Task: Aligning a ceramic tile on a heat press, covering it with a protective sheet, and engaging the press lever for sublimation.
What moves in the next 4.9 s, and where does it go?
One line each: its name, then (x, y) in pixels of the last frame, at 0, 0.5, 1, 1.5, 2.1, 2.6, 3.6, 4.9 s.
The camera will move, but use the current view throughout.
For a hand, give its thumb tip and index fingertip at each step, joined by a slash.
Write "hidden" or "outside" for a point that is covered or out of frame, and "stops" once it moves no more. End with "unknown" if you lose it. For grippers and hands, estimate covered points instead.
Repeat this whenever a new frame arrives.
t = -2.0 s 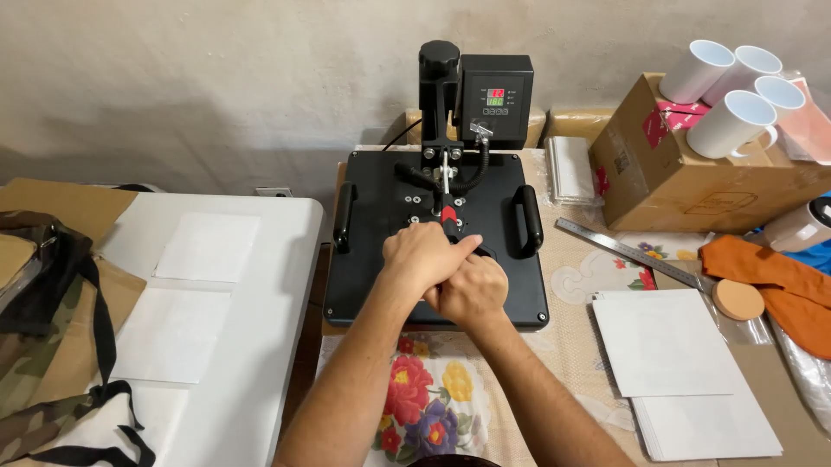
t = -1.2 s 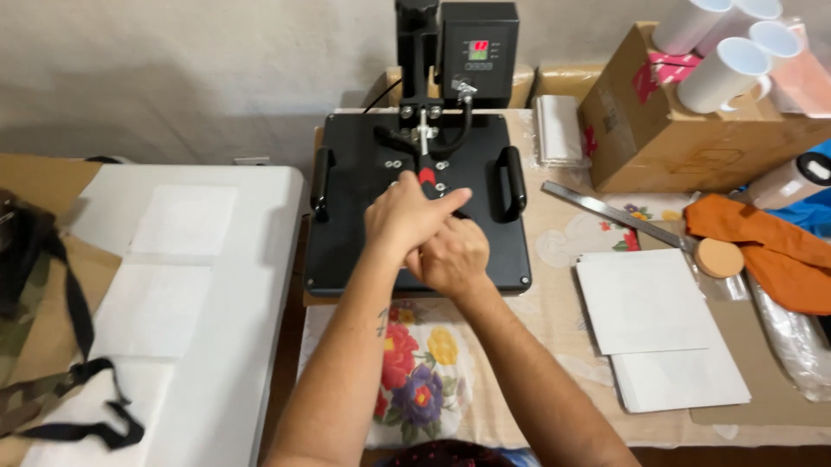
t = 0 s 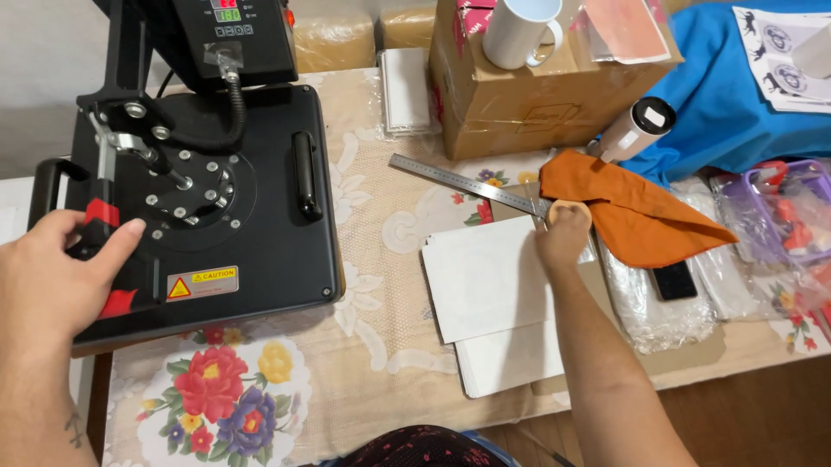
round tan disc: (571, 213) (562, 220) (558, 224) (646, 40) (603, 18) stops
steel ruler: (478, 188) (478, 188) (478, 188) (478, 188) (478, 188) (477, 190) (476, 197) (514, 148)
clear plastic bag: (561, 229) (561, 229) (561, 229) (561, 229) (561, 229) (561, 229) (564, 218) (571, 212)
left hand: (136, 223)/(95, 230) (131, 224)/(101, 235) (123, 230)/(94, 242) (128, 226)/(102, 242) (121, 221)/(102, 239) stops
right hand: (537, 223)/(559, 215) (563, 225)/(590, 219) (556, 221)/(581, 223) (661, 36)/(684, 31) (618, 34)/(625, 17) (509, 210)/(520, 200) (505, 213)/(507, 190) (546, 187)/(546, 183)

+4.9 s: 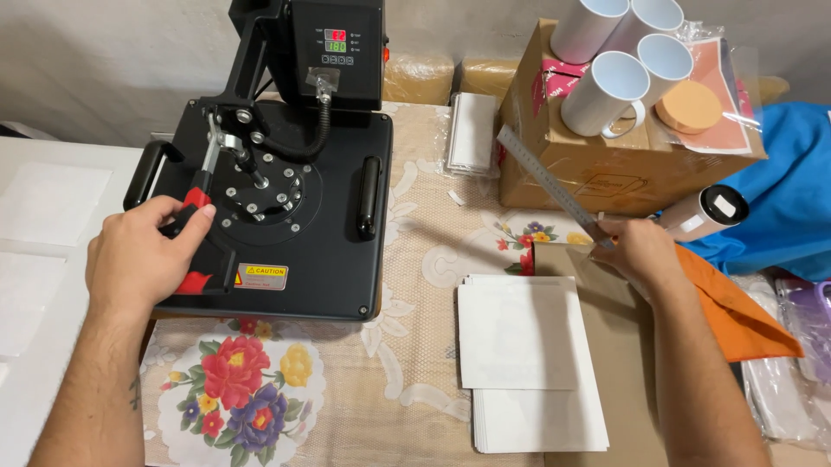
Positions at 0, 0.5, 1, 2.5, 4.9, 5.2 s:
steel ruler: (574, 209) (688, 175) (412, 195) outside outside outside
clear plastic bag: (623, 285) (610, 319) hidden hidden hidden hidden
red and black press lever: (182, 233) (184, 232) (174, 243) (164, 260) hidden hidden
left hand: (206, 208)/(188, 217) (204, 206)/(186, 209) (179, 207)/(176, 231) outside outside outside
right hand: (601, 254)/(603, 251) (639, 182)/(630, 153) (381, 43)/outside (103, 265)/(142, 191) unknown

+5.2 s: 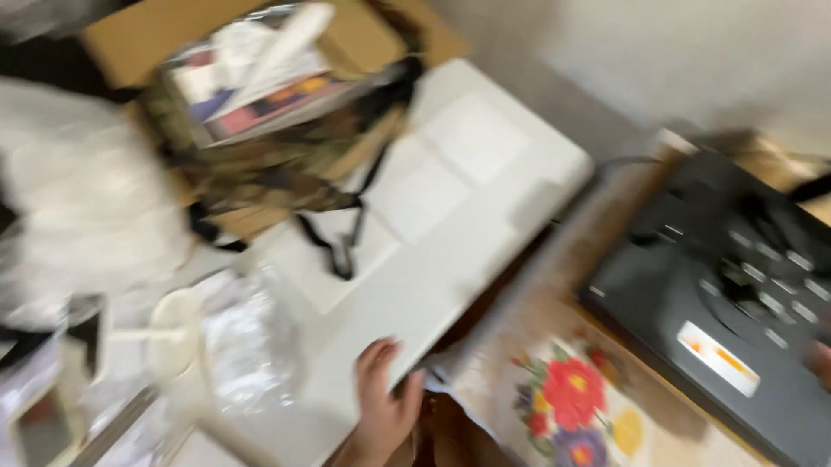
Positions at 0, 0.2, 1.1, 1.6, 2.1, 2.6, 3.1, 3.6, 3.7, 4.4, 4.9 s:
left hand: (407, 372)/(386, 346) (656, 336)/(647, 302) outside outside outside outside outside outside outside outside outside
right hand: (799, 342)/(813, 304) (787, 354)/(818, 323) outside outside outside outside outside outside (824, 374)/outside outside (811, 358)/outside

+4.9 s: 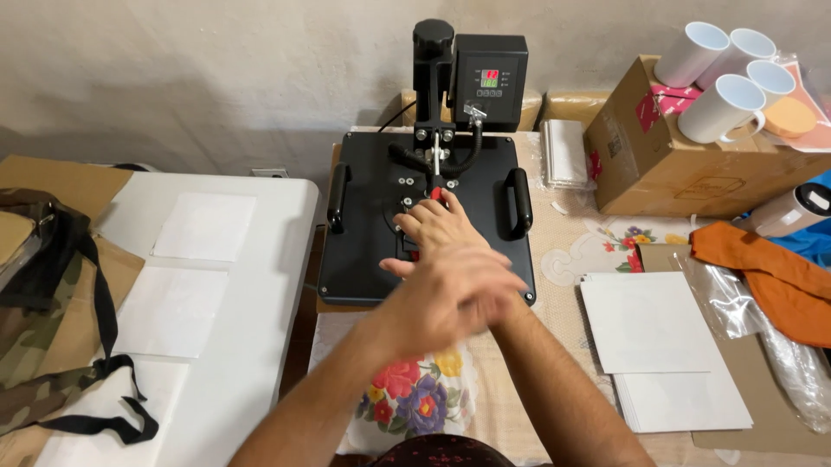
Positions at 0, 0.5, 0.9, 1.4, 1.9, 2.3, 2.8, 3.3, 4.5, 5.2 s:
left hand: (512, 308)/(514, 303) (515, 295)/(519, 278) (524, 249)/(522, 216) (468, 202)/(445, 193) (477, 243)/(468, 203) (474, 234)/(471, 214) (472, 234)/(468, 213) (469, 230)/(468, 212) stops
right hand: (385, 268)/(398, 224) (391, 263)/(402, 222) (391, 265)/(402, 225) (398, 267)/(412, 231) (411, 254)/(420, 237) stops

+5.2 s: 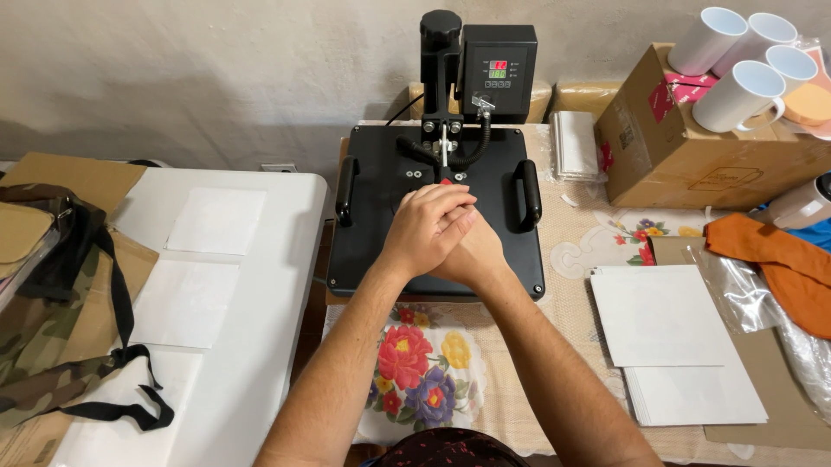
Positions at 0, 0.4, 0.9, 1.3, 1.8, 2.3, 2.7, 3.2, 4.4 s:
black heat press upper platen: (436, 208) (436, 208) (436, 208) (436, 208) (436, 208) (436, 208) (436, 208) (436, 208) (384, 189)
red and black press lever: (447, 221) (445, 221) (445, 221) (449, 218) (443, 218) (443, 182) outside outside outside
left hand: (473, 215)/(474, 203) (457, 191)/(450, 186) (453, 186)/(439, 214) (439, 193)/(433, 213) (388, 164)/(370, 160) (354, 178)/(338, 160) (350, 172)/(333, 156) (351, 172)/(334, 153) (312, 152)/(292, 139)
right hand: (415, 244)/(424, 228) (420, 248)/(422, 208) (419, 260)/(446, 196) (433, 245)/(446, 193) (403, 264)/(428, 231) (412, 234)/(435, 201) outside outside (479, 185)/(466, 180)

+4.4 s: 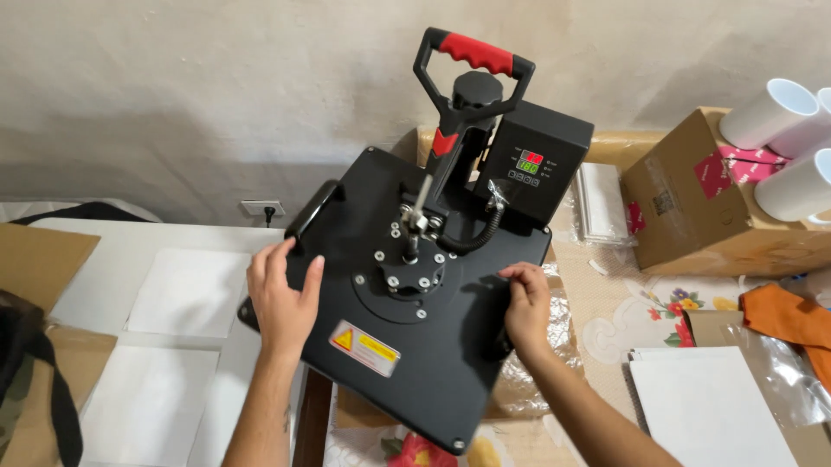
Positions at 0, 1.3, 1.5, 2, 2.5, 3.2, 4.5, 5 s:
black heat press upper platen: (403, 285) (329, 198) (331, 203) (331, 203) (338, 197) (329, 189) stops
brown protective sheet: (526, 370) (526, 370) (526, 370) (459, 329) (454, 319) stops
left hand: (320, 261)/(294, 243) (260, 354)/(259, 353) (278, 334)/(277, 333) (334, 320)/(332, 321) (318, 272)/(309, 252) (304, 255)/(306, 236) (316, 301)/(311, 303) (344, 297)/(338, 297)
right hand: (516, 281)/(501, 277) (326, 253)/(340, 236) (371, 300)/(380, 274) (572, 302)/(580, 304) (575, 293)/(580, 294) (584, 294)/(588, 292) (562, 284)/(567, 285) (555, 285)/(560, 285)

